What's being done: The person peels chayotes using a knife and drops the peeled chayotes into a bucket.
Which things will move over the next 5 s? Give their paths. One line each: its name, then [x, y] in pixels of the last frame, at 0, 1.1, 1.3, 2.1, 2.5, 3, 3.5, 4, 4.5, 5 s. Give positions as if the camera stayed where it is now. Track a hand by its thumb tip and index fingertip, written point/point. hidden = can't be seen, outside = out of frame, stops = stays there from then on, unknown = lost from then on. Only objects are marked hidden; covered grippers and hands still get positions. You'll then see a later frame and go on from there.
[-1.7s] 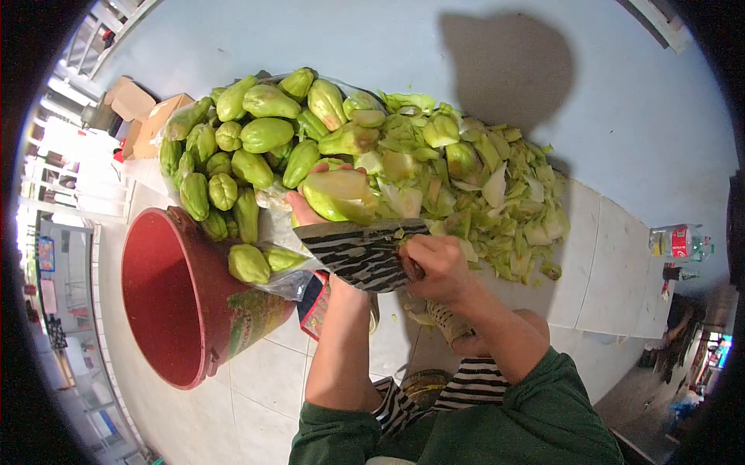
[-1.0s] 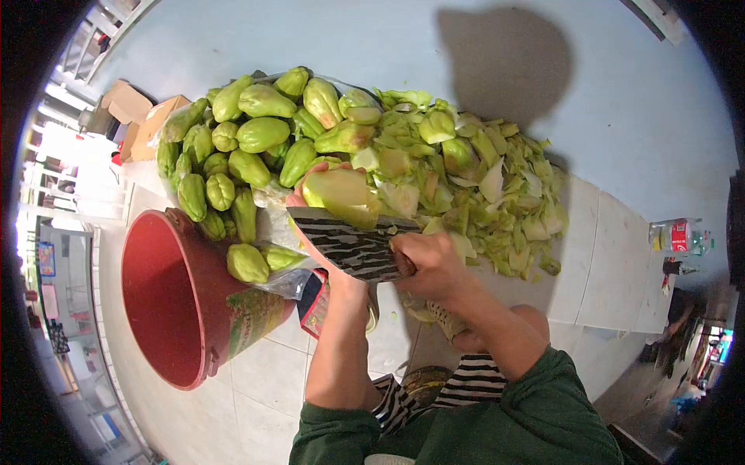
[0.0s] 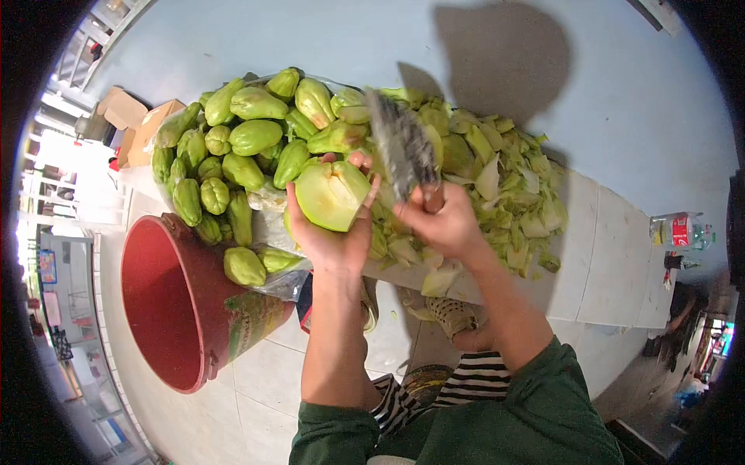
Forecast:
striped cleaver knife: [403, 145] [372, 253] [361, 255] [394, 171] [388, 177] [349, 254] [345, 258] [338, 259] [340, 254] [352, 198]
partly cut chayote: [332, 195] [325, 200] [325, 197] [322, 201] [309, 200] [316, 198] [310, 202] [318, 202] [321, 200] [335, 206]
left hand: [290, 182]/[331, 155] [282, 173]/[305, 160] [283, 178]/[309, 175] [294, 185]/[321, 169] [284, 188]/[313, 167] [277, 188]/[313, 164] [271, 195]/[300, 167] [280, 194]/[316, 166] [279, 195]/[315, 167] [307, 188]/[341, 158]
right hand: [398, 210]/[423, 219] [409, 247]/[412, 243] [399, 251]/[405, 248] [413, 208]/[421, 206] [417, 211]/[428, 204] [390, 257]/[399, 253] [387, 263]/[392, 258] [381, 267]/[389, 261] [383, 273]/[389, 263] [386, 238]/[395, 230]

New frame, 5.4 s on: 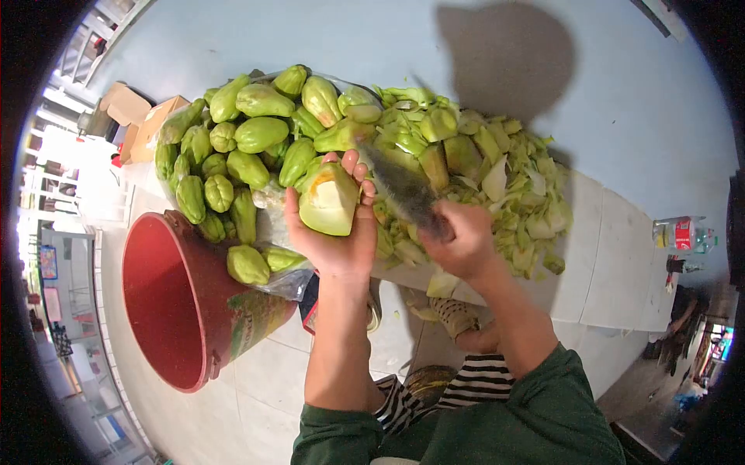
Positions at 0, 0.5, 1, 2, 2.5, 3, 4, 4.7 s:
striped cleaver knife: [400, 186] [353, 269] [348, 269] [365, 196] [474, 132] [381, 229] [367, 221] [393, 175]
partly cut chayote: [329, 200] [339, 200] [339, 198] [346, 212] [340, 199] [342, 185] [350, 191] [350, 202]
left hand: [291, 187]/[332, 154] [295, 188]/[339, 154] [296, 188]/[339, 157] [318, 190]/[353, 158] [311, 182]/[349, 153] [308, 180]/[344, 151] [312, 190]/[350, 158] [330, 178]/[357, 159]
right hand: [423, 230]/[437, 223] [400, 273]/[409, 265] [396, 272]/[405, 265] [401, 228]/[411, 227] [448, 180]/[467, 197] [420, 254]/[426, 241] [406, 240]/[410, 238] [407, 241]/[427, 240]

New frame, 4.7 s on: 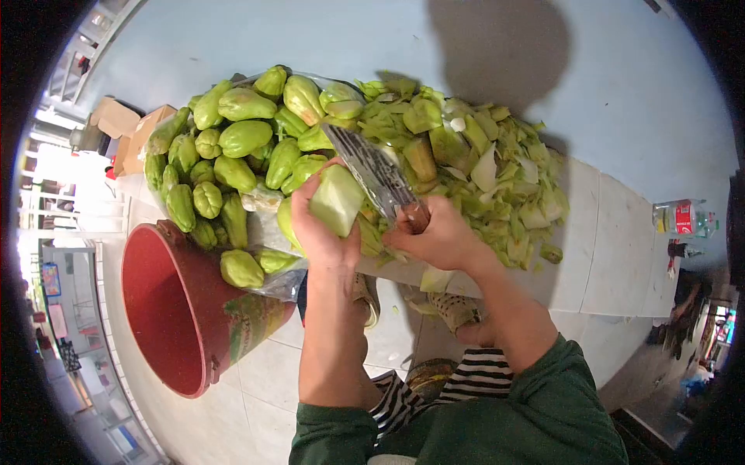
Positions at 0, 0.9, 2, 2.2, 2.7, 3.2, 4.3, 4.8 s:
striped cleaver knife: [372, 172] [396, 145] [396, 158] [416, 132] [478, 103] [503, 105] [472, 164] [385, 230]
partly cut chayote: [336, 200] [317, 178] [335, 125] [380, 121] stops
large green chayote: [369, 238] [369, 238] [369, 238] [369, 238] [369, 238] [367, 217] [346, 243] [328, 207]
left hand: [307, 180]/[334, 158] [285, 173]/[328, 158] [299, 162]/[332, 145] [281, 173]/[302, 160] [334, 218]/[308, 201] [367, 221]/[317, 192] [296, 222]/[325, 178] [358, 214]/[315, 166]
right hand: [391, 239]/[412, 237] [414, 197]/[434, 203] [424, 202]/[433, 195] [436, 185]/[447, 180] [477, 164]/[489, 167] [493, 155]/[501, 164] [460, 183]/[476, 189] [420, 245]/[449, 245]

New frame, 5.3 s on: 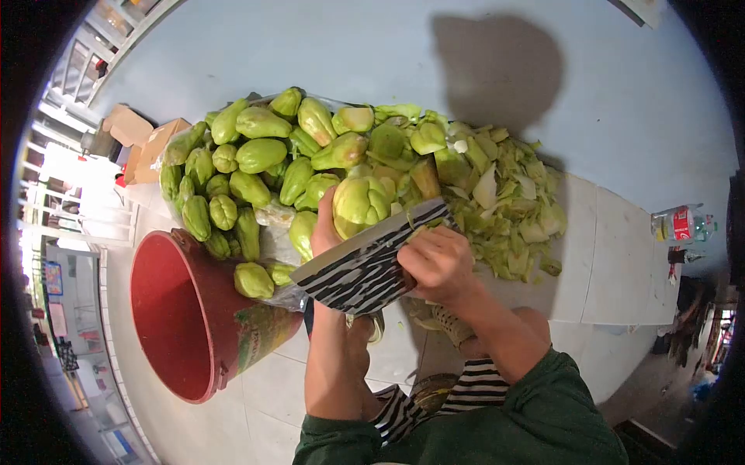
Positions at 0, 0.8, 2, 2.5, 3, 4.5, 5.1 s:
striped cleaver knife: [370, 262] [371, 259] [421, 194] [404, 278] [397, 238] [401, 273] [397, 253]
large green chayote: [361, 207] [371, 207] [330, 199] [381, 220] [386, 216] [375, 217] [366, 222]
left hand: [378, 219]/[339, 183] [378, 222]/[350, 188] [319, 232]/[321, 179] [361, 254]/[352, 201] [342, 255]/[346, 203] [350, 262]/[344, 202] [333, 263]/[337, 210]
right hand: [407, 273]/[415, 263] [417, 261]/[426, 257] [437, 226]/[457, 215] [441, 277]/[454, 262] [438, 247]/[453, 242] [434, 272]/[452, 258] [436, 255]/[450, 249]

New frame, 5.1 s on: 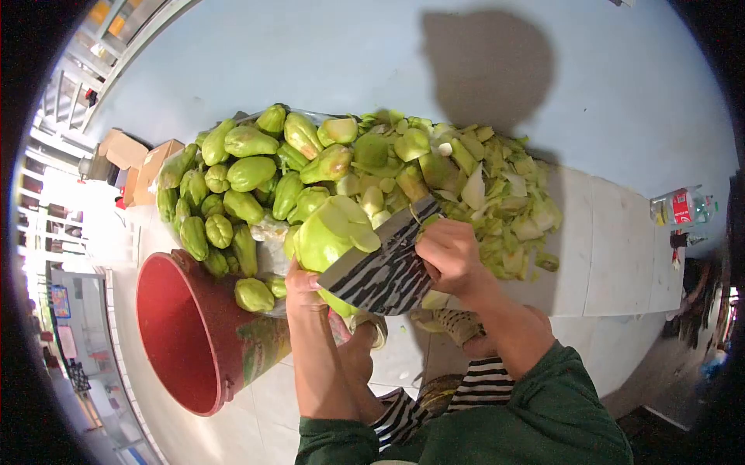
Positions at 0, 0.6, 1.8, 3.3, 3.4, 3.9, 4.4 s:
striped cleaver knife: [380, 264] [386, 264] [393, 223] [379, 251] [373, 261] [395, 202] [401, 202]
large green chayote: [334, 242] [347, 248] [310, 226] [346, 225] [349, 226] [340, 234] [330, 227]
left hand: [318, 277]/[323, 224] [327, 286]/[342, 229] [282, 254]/[296, 201] [370, 261]/[332, 194] [372, 259]/[336, 196] [370, 266]/[331, 199] [366, 254]/[316, 194]
right hand: [418, 264]/[432, 257] [415, 263]/[426, 256] [422, 247]/[436, 238] [418, 254]/[427, 251] [415, 260]/[423, 256] [421, 228]/[427, 225] [426, 230]/[438, 224]

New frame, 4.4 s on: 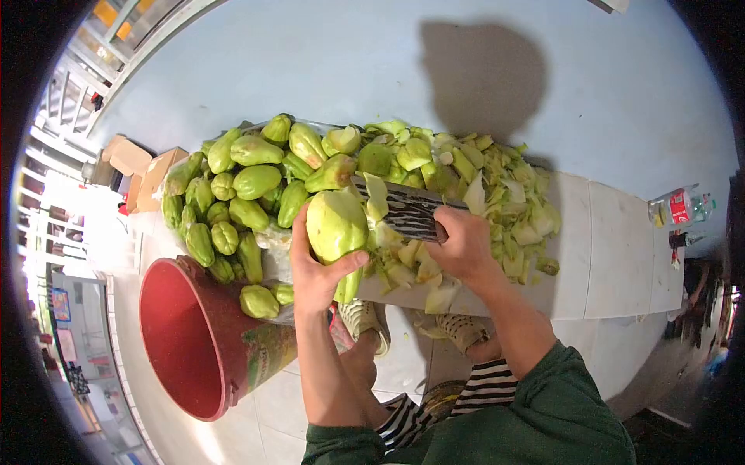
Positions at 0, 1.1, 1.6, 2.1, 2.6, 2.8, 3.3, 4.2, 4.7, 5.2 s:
striped cleaver knife: [405, 209] [416, 201] [417, 198] [404, 202] [388, 204] [388, 207] [390, 216] [388, 213] [395, 195] [370, 226]
large green chayote: [338, 232] [337, 240] [328, 237] [301, 231] [323, 237] [314, 238] [338, 223] [352, 228] [327, 235] [298, 233]
left hand: [373, 258]/[323, 201] [361, 270]/[321, 204] [355, 266]/[313, 203] [333, 251]/[269, 210] [284, 222]/[321, 209] [280, 234]/[319, 212] [352, 250]/[325, 217] [361, 260]/[342, 223] [338, 259]/[326, 219] [262, 234]/[285, 212]
right hand: [429, 236]/[441, 230] [439, 222]/[442, 219] [440, 222]/[444, 221] [434, 227]/[440, 224] [410, 237]/[427, 234] [411, 238]/[428, 235] [418, 238]/[431, 234] [407, 231]/[422, 230] [423, 221]/[437, 222] [406, 250]/[411, 237]

